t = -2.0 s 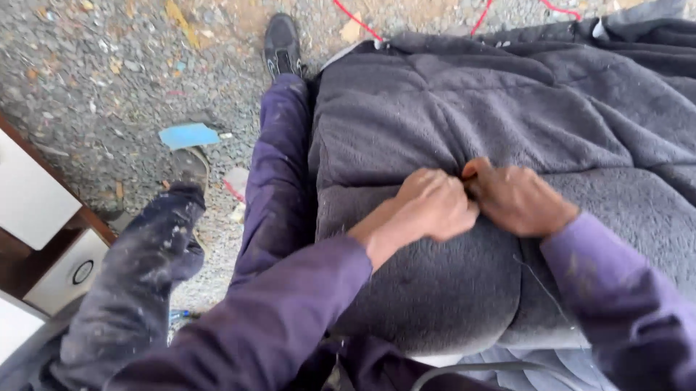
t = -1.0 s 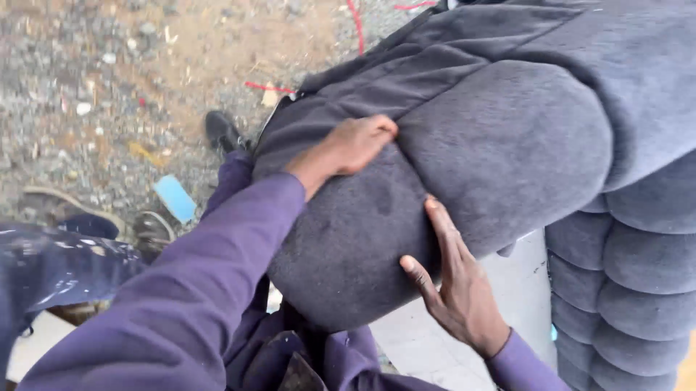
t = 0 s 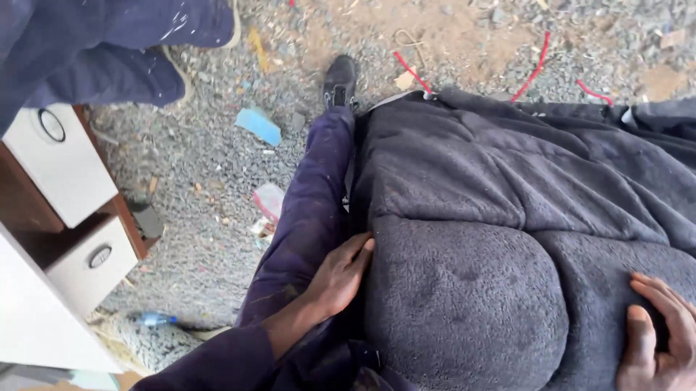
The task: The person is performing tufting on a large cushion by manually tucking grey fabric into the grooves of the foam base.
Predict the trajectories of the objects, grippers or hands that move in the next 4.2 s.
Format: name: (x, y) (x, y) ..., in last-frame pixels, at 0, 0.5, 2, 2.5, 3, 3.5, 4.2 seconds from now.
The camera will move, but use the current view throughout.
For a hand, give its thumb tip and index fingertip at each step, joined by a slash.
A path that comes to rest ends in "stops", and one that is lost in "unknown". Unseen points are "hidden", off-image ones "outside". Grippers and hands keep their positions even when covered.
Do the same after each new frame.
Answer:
grey quilted fabric cover: (533, 228) (548, 237) (497, 206) (493, 185) (481, 191) (501, 191) (526, 191)
left hand: (371, 241)/(378, 235) (384, 219)/(384, 213) (379, 140)/(370, 148) (387, 112)/(379, 120) (392, 113)/(377, 115) (382, 112)/(376, 112) (499, 165)/(486, 151)
right hand: (634, 303)/(630, 284) (643, 298)/(635, 278) (467, 147)/(483, 155) (501, 118)/(511, 131) (492, 142)/(506, 148) (482, 140)/(495, 144) (511, 142)/(511, 145)

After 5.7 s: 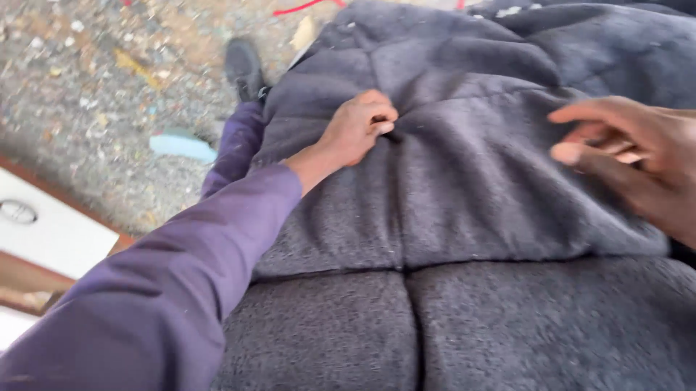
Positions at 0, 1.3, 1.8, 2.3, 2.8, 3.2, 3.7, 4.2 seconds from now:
grey quilted fabric cover: (468, 206) (456, 194) (468, 218) (498, 218) (472, 207) (473, 212) (475, 225) (507, 240)
left hand: (384, 123)/(382, 129) (377, 141)/(386, 125) (367, 159)/(366, 162) (388, 146)/(389, 130) (407, 154)/(400, 141) (394, 181)/(398, 172) (377, 208)/(375, 197) (388, 211)/(386, 200)
right hand: (555, 155)/(545, 125) (524, 127)/(513, 90) (614, 78)/(603, 25) (445, 148)/(472, 155) (418, 143)/(446, 158) (469, 107)/(491, 130) outside unknown

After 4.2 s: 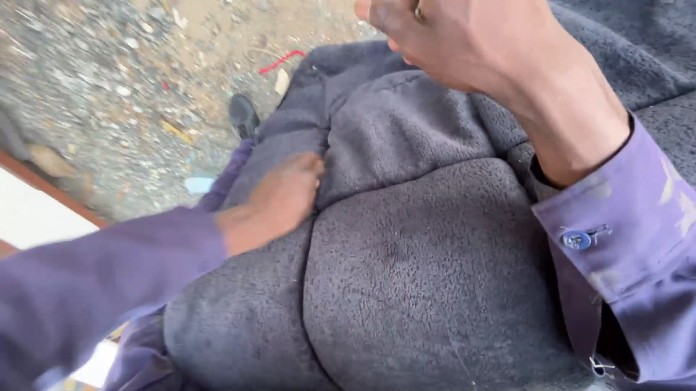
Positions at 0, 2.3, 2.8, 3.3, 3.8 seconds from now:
grey quilted fabric cover: (419, 201) (412, 198) (314, 131) (382, 133) (354, 130)
left hand: (317, 188)/(317, 182) (326, 150)/(323, 142) (267, 190)/(270, 166) (305, 156)/(307, 144) (287, 163)/(291, 149)

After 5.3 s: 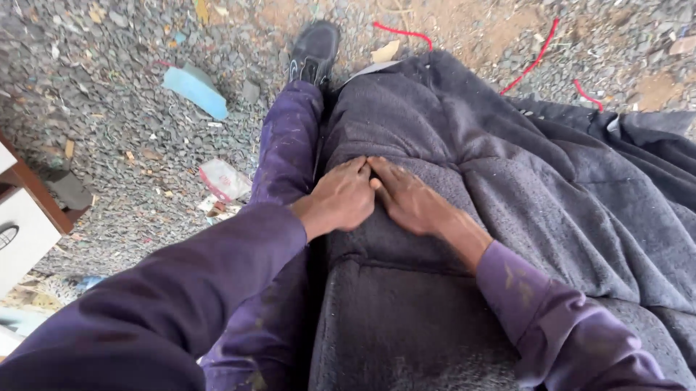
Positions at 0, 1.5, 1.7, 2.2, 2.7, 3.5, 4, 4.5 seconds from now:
grey quilted fabric cover: (511, 223) (488, 208) (492, 204) (497, 214) (471, 220) (564, 292) outside (558, 350)
left hand: (368, 189)/(373, 166) (362, 157)/(352, 169) (383, 179)/(382, 157) (397, 180)/(392, 160) (393, 171)/(385, 169) (412, 340)/(416, 317) outside (421, 334)/(407, 294)
right hand: (371, 187)/(369, 164) (366, 163)/(363, 150) (373, 179)/(368, 156) (401, 182)/(395, 161) (416, 158)/(411, 160) (447, 315)/(441, 286) outside (414, 326)/(405, 299)

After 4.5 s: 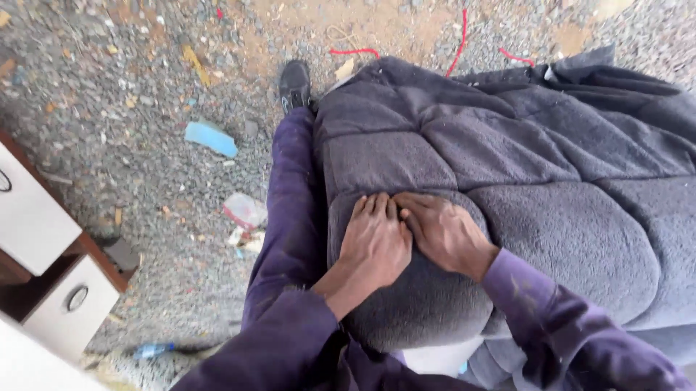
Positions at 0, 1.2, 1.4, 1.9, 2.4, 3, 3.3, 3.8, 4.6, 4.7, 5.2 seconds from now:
grey quilted fabric cover: (500, 190) (527, 233) (536, 242) (470, 240) (502, 250) (476, 274) (486, 316) (484, 304) (570, 251) (602, 208) (574, 161)
left hand: (409, 217)/(396, 199) (366, 200)/(357, 194) (371, 200)/(364, 197) (465, 203)/(455, 191) (448, 211)/(460, 191) (463, 282)/(460, 234) (463, 302)/(452, 236) (463, 265)/(453, 235) (383, 235)/(403, 205) (384, 278)/(413, 244) (410, 210)/(405, 180)
right hand: (395, 199)/(390, 192) (586, 271)/(591, 238) (591, 272)/(596, 242) unknown

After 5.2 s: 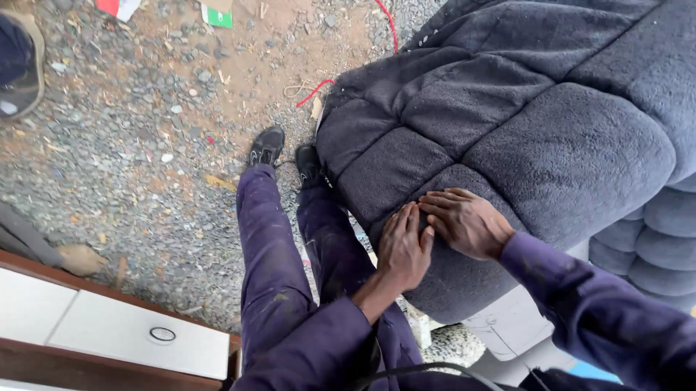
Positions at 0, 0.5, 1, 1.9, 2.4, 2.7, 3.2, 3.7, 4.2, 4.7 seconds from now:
grey quilted fabric cover: (522, 130) (519, 124) (492, 169) (521, 170) (509, 142) (508, 146) (463, 162) (487, 171) (505, 149) (512, 137)
left hand: (431, 231)/(417, 209) (422, 215)/(408, 210) (382, 239)/(381, 223) (458, 180)/(450, 166) (447, 158)/(437, 160) (436, 158)/(430, 161) (395, 164)/(399, 162) (409, 182)/(404, 156) (425, 192)/(422, 165) (445, 174)/(449, 170)
right hand: (426, 221)/(421, 212) (433, 181)/(434, 183) (559, 191)/(560, 162) (572, 184)/(559, 151) (578, 178)/(566, 147) (590, 177)/(579, 145) (579, 184)/(567, 153) (573, 186)/(556, 156) stops

